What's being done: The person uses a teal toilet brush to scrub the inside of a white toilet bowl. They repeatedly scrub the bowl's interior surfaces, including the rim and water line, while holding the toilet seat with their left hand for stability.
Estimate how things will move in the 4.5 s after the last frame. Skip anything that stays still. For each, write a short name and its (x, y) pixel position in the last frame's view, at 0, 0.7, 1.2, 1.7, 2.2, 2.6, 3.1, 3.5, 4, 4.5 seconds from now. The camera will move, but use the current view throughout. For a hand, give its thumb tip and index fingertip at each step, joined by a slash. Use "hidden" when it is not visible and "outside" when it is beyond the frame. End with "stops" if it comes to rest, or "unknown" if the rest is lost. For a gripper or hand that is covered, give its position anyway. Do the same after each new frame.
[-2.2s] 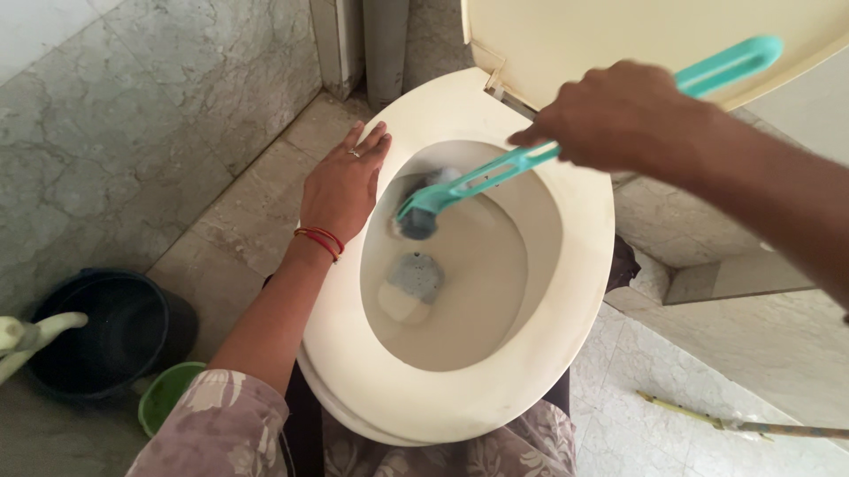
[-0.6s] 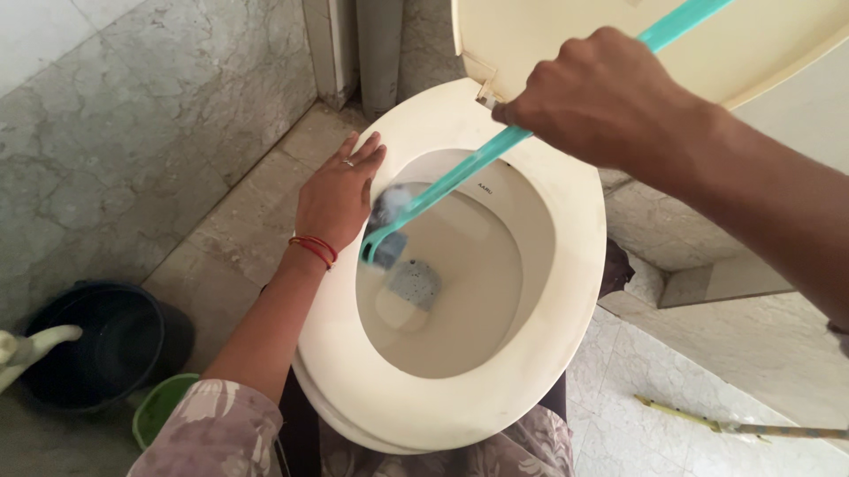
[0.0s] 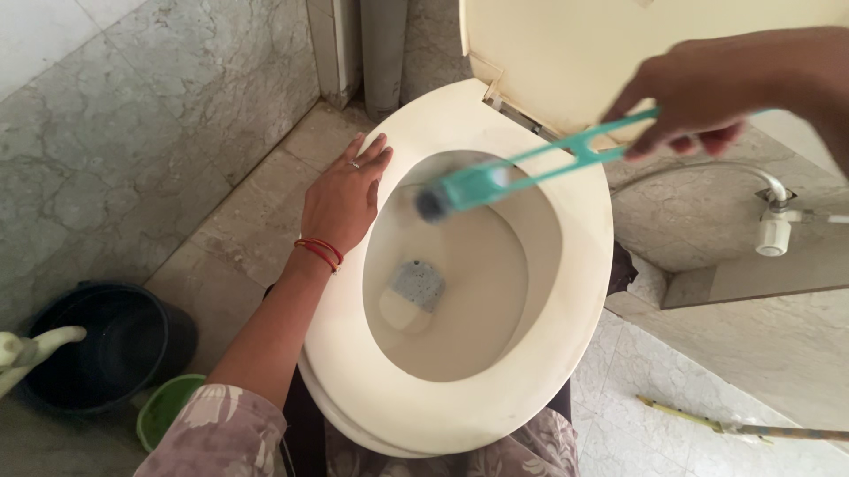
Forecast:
teal toilet brush: (577, 150) (496, 221) (516, 264) (559, 241) (558, 210) (495, 231) (526, 271) (555, 202) (490, 233) (549, 248)
right hand: (633, 162)/(605, 136) (529, 207)/(499, 207) (546, 257)/(508, 248) (595, 249)/(541, 235) (596, 209)/(533, 205) (534, 238)/(477, 219) (575, 268)/(511, 254) (588, 195)/(535, 192) (524, 232)/(468, 221) (590, 248)/(532, 235)

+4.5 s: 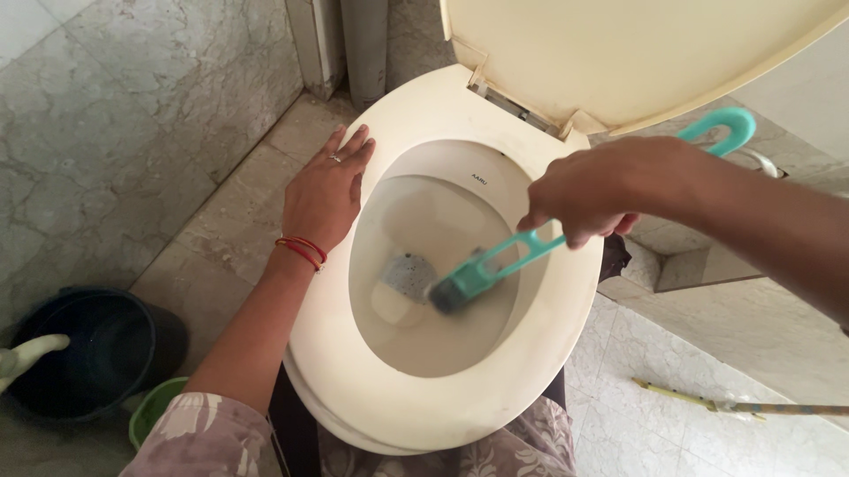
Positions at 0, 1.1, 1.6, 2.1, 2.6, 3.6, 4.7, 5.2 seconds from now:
teal toilet brush: (537, 242) (481, 217) (517, 275) (524, 261) (504, 197) (448, 194) (461, 212) (471, 275)
left hand: (355, 173)/(372, 146) (366, 161)/(375, 137) (371, 158)/(381, 137) (365, 161)/(374, 136) (365, 174)/(378, 150) (355, 169)/(373, 126) (352, 174)/(369, 134) (379, 210)/(401, 166)
right hand: (578, 241)/(520, 229) (477, 238)/(480, 239) (532, 277)/(520, 270) (530, 262)/(523, 259) (510, 196)/(495, 201) (449, 207)/(448, 209) (471, 231)/(476, 230) (507, 295)/(488, 270)

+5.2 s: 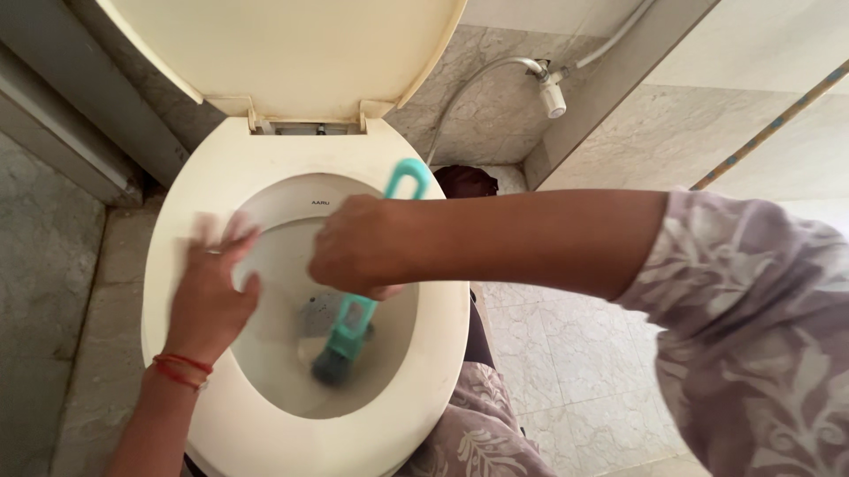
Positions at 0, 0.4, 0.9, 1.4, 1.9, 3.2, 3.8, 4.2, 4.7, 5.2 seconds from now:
teal toilet brush: (365, 285) (321, 259) (278, 220) (233, 184) (254, 158) (309, 253) (321, 246) (288, 240) (322, 269) (321, 289)
left hand: (259, 278)/(254, 229) (327, 249)/(325, 243) (296, 235)/(308, 226) (263, 171)/(269, 171) (276, 142)/(265, 127) (325, 215)/(336, 203) (313, 198)/(336, 229) (291, 220)/(309, 223) (331, 231)/(345, 245) (334, 270)/(342, 269)
right hand: (402, 282)/(376, 271) (270, 211)/(267, 206) (272, 200)/(241, 151) (248, 239)/(261, 228) (286, 210)/(276, 179) (320, 300)/(298, 284) (341, 281)/(317, 219) (298, 266)/(288, 236) (328, 307)/(313, 300) (323, 306)/(312, 297)

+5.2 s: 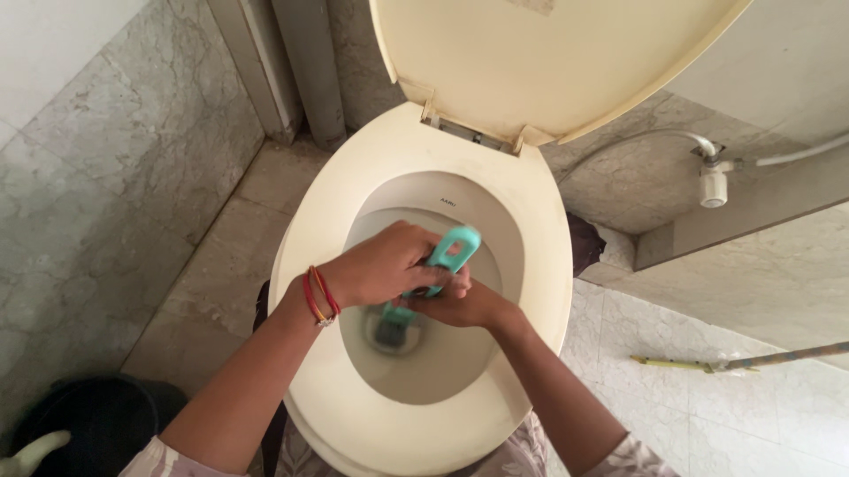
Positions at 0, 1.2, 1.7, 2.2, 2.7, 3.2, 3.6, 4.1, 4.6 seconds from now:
teal toilet brush: (423, 285) (425, 275) (421, 279) (416, 273) (417, 284) (422, 298) (426, 289) (426, 301) (427, 310)
left hand: (455, 279)/(461, 279) (453, 265)/(455, 268) (443, 271)/(449, 273) (436, 260)/(445, 262) (442, 297)/(447, 290) (438, 310)/(450, 299) (444, 311)/(452, 300) (440, 320)/(451, 307) (442, 332)/(450, 318)
right hand: (410, 297)/(403, 285) (408, 293)/(396, 273) (416, 306)/(403, 304) (406, 292)/(397, 292) (410, 312)/(405, 306) (419, 322)/(421, 315) (412, 316)/(404, 306) (418, 322)/(413, 313) (416, 329)/(394, 308)

